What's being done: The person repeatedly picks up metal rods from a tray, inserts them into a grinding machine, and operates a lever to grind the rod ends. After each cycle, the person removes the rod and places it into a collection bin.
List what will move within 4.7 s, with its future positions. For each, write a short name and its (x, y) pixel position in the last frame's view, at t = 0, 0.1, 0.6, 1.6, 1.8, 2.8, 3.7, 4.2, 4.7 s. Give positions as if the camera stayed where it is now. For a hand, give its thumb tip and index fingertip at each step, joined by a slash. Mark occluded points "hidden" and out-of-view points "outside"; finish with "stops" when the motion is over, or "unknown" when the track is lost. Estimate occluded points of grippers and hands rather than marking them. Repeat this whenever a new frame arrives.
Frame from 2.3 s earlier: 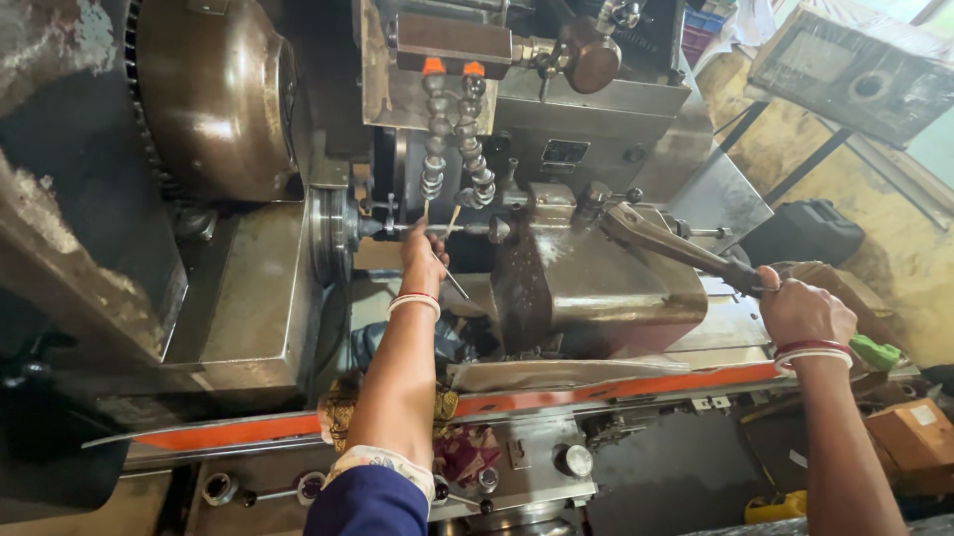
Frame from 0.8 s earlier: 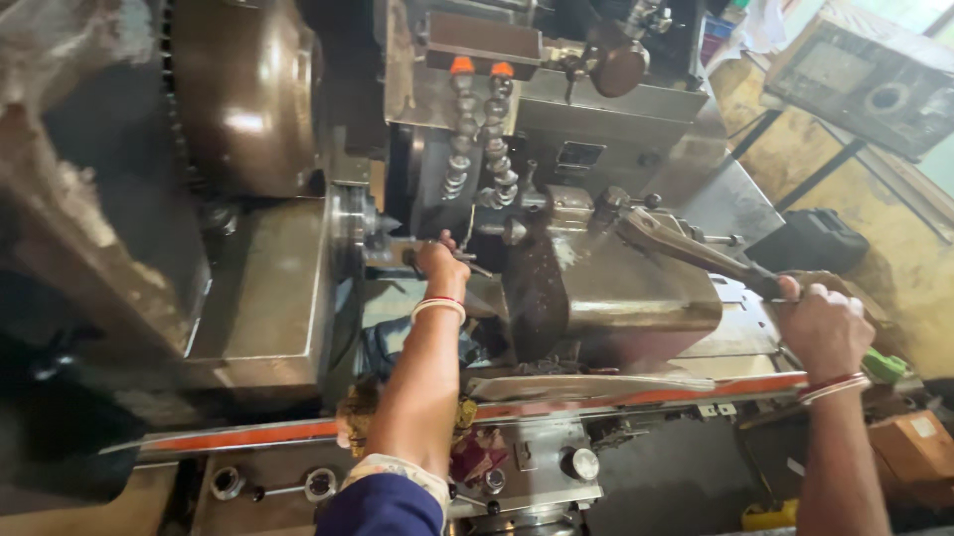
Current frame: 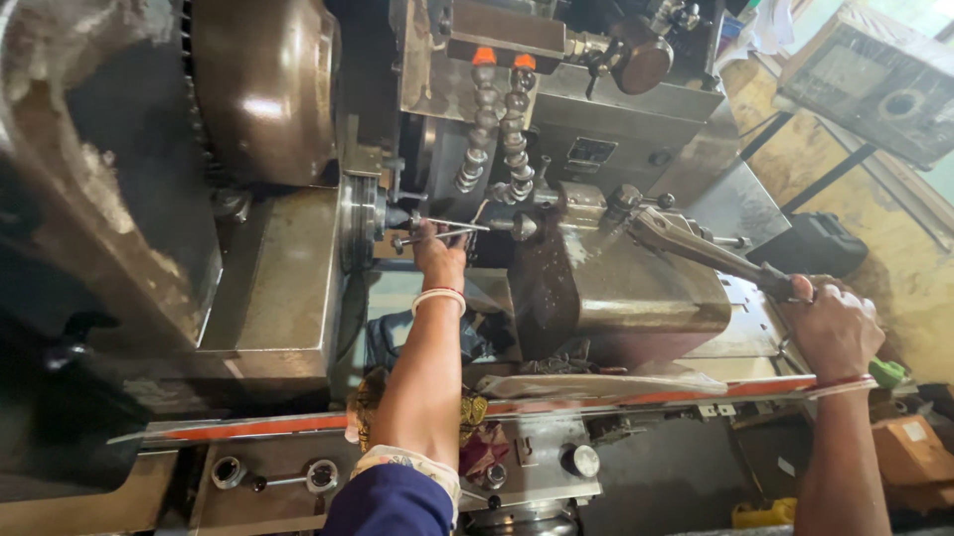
small ball-tipped control lever: (286, 479) (286, 479) (286, 479) (292, 477) (283, 495) (286, 506) stops
steel rod: (437, 235) (439, 236) (443, 233) outside outside outside outside hidden hidden
steel rod: (453, 225) (456, 224) (455, 220) (425, 262) (425, 262) hidden hidden hidden hidden
small metal dog clamp: (404, 241) (405, 243) (406, 243) outside outside outside outside outside outside
left hand: (419, 214)/(420, 212) (419, 214)/(420, 212) (418, 214)/(421, 210) outside outside outside outside outside outside
right hand: (795, 280)/(814, 299) (791, 291)/(814, 322) (781, 318)/(817, 306) outside/(247, 482) outside/(219, 533) outside outside outside outside

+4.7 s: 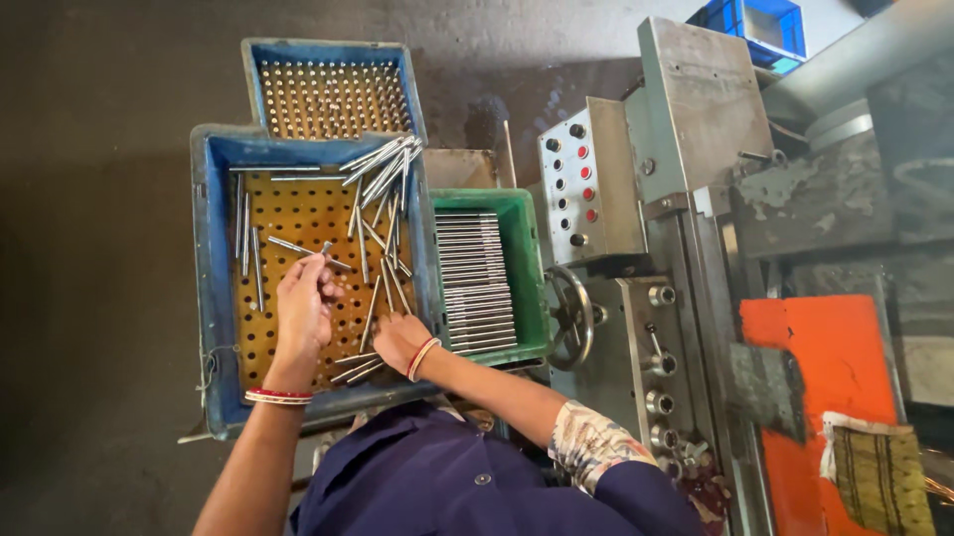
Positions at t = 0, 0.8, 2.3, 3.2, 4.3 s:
steel rod: (365, 369) (485, 347) (464, 403) (514, 368) hidden
small metal dog clamp: (325, 252) (460, 318) (519, 380) (548, 319) (820, 364)
left hand: (318, 254)/(327, 257) (472, 296)/(480, 309) (540, 365)/(509, 378) (555, 304)/(550, 316) (829, 384)/(827, 388)
right hand: (381, 343)/(386, 340) (509, 372)/(518, 371) (547, 432)/(552, 416) (595, 455)/(601, 496) outside

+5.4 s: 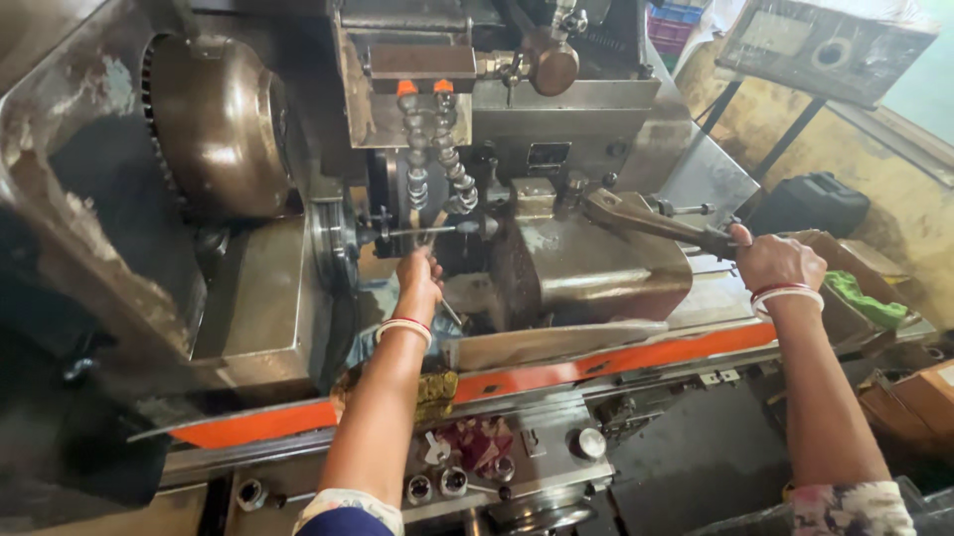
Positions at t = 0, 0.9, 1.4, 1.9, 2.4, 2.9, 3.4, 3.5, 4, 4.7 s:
long metal lever with black grip: (668, 228) (662, 223) (660, 220) (661, 219) (658, 220) (658, 216) (653, 219) (651, 222) (657, 223) (580, 293)
small ball-tipped control lever: (306, 496) (306, 496) (306, 496) (306, 496) (306, 496) (306, 496) (306, 496) (306, 496) (306, 496) (343, 500)
steel rod: (422, 231) (422, 231) (422, 231) (426, 228) (424, 247) (399, 253) (408, 242) (408, 240) (411, 243) (141, 524)
steel rod: (449, 308) (447, 271) (446, 270) (446, 269) (453, 263) (435, 260) (426, 230) stops
small metal dog clamp: hidden hidden hidden hidden hidden hidden (383, 231) (383, 228) (386, 229) (321, 288)
small metal dog clamp: (383, 232) (383, 232) (383, 232) (389, 232) (394, 252) (378, 251) (380, 256) (381, 256) (376, 253) (118, 523)
left hand: (425, 237)/(430, 247) (404, 212)/(415, 225) (404, 215)/(418, 217) (394, 211)/(412, 219) (399, 229)/(406, 226) (394, 227)/(398, 229) (387, 223)/(389, 220) (386, 223)/(389, 220) (389, 225)/(396, 222) (136, 531)/(120, 528)
right hand: (738, 225)/(761, 260) (736, 228)/(756, 260) (737, 227)/(755, 259) (736, 226)/(756, 258) (733, 236)/(758, 265) (743, 220)/(760, 244) (732, 229)/(757, 255) (726, 243)/(755, 269) (739, 254)/(754, 230) outside/(305, 502)

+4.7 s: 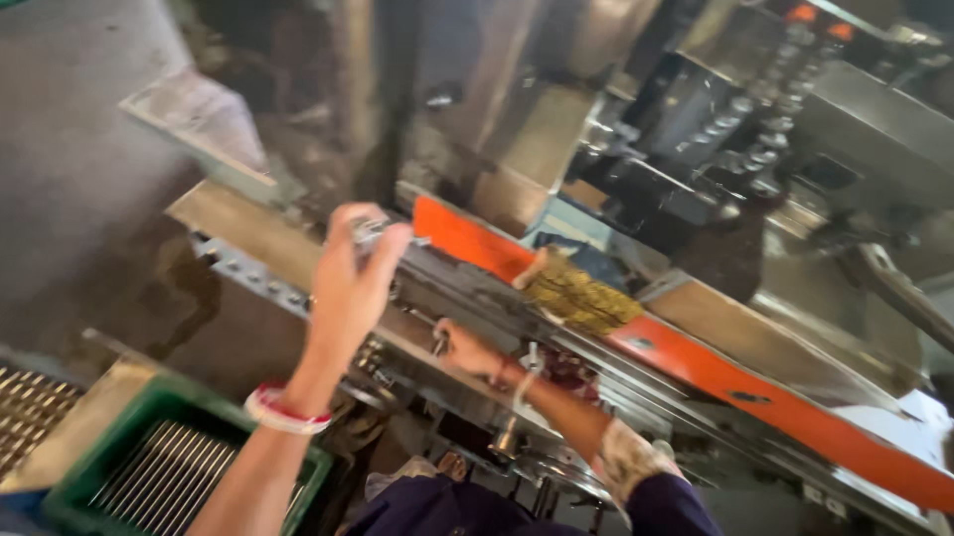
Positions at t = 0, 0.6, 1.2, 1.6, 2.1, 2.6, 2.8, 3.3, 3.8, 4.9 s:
small ball-tipped control lever: (441, 341) (413, 334) stops
steel rod: (400, 238) (203, 519) outside outside (161, 523) hidden hidden hidden hidden hidden
small metal dog clamp: (367, 231) (181, 455) (150, 500) (138, 519) outside outside outside outside outside (191, 530)
left hand: (399, 239)/(384, 232) (187, 428)/(195, 446) (155, 474)/(168, 497) (141, 506)/(155, 522) outside outside outside outside outside (203, 521)/(203, 519)
right hand: (433, 359)/(431, 319) (296, 406)/(306, 403) (211, 469)/(215, 495) (183, 517)/(197, 514) (192, 499)/(182, 498) outside outside outside outside outside

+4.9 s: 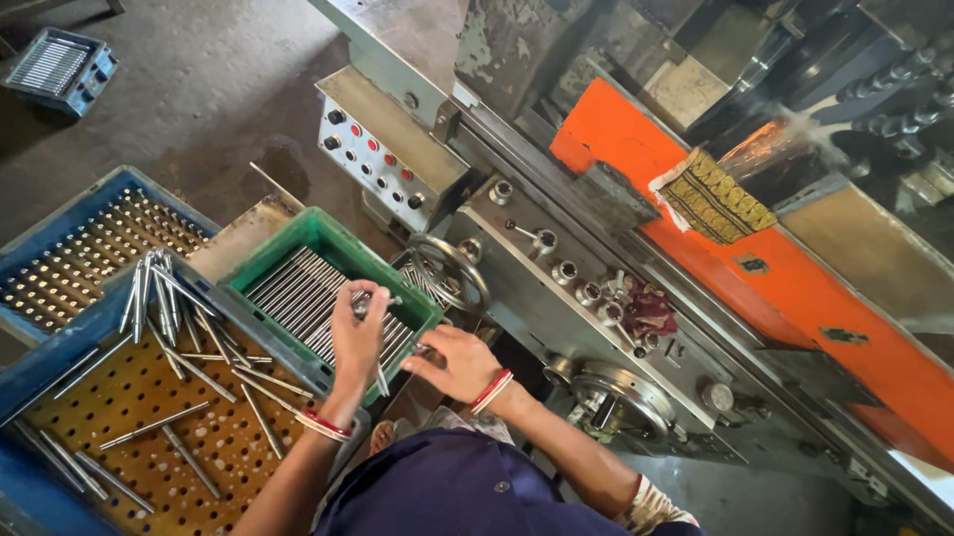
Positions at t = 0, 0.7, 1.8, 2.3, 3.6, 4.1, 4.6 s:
steel rod: (379, 372) (373, 384) (363, 333) hidden (757, 174) (781, 167) (786, 163)
small metal dog clamp: (364, 304) (397, 333) (354, 283) hidden hidden hidden hidden
left hand: (381, 294)/(378, 295) (406, 312)/(401, 337) (364, 263)/(369, 270) (378, 264)/(382, 269) (802, 126)/(797, 128) (803, 107)/(798, 121) (788, 105)/(787, 117)
right hand: (412, 362)/(424, 348) (432, 355)/(431, 341) (533, 367)/(559, 397) (586, 462)/(601, 487) outside outside outside

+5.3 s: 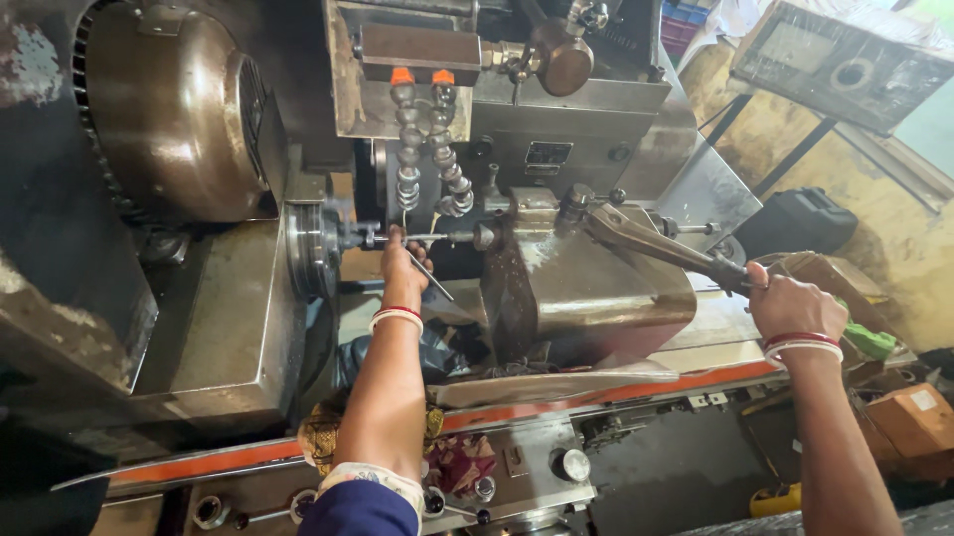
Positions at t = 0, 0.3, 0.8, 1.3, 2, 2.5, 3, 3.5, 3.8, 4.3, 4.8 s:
long metal lever with black grip: (672, 253) (671, 251) (671, 253) (669, 243) (674, 249) (656, 287) (656, 287) hidden hidden hidden hidden
small ball-tipped control lever: (268, 515) (268, 515) (268, 515) (268, 515) (268, 515) (268, 515) (309, 518) outside outside outside outside
steel rod: (422, 237) (416, 238) (415, 261) (398, 265) (403, 249) (431, 278) outside outside outside outside outside
steel rod: (432, 278) (430, 279) (439, 274) (408, 256) (411, 237) (405, 243) (405, 243) (405, 243) (405, 243) (405, 243) hidden
small metal dog clamp: (370, 237) (370, 240) (378, 255) (366, 260) (366, 263) (387, 262) outside outside outside outside outside
small metal dog clamp: hidden hidden hidden (374, 242) (369, 238) (352, 249) (352, 249) (352, 249) hidden hidden hidden
left hand: (389, 218)/(405, 229) (377, 220)/(399, 226) (389, 237)/(398, 231) (372, 233)/(378, 237) (371, 231)/(377, 230) (425, 251)/(419, 240) outside outside outside outside outside
right hand: (755, 266)/(773, 303) (753, 263)/(771, 298) (750, 273)/(773, 308) (760, 254)/(778, 286) (738, 288)/(767, 284) (656, 397)/(667, 379) outside/(252, 520) outside/(219, 519) outside outside outside

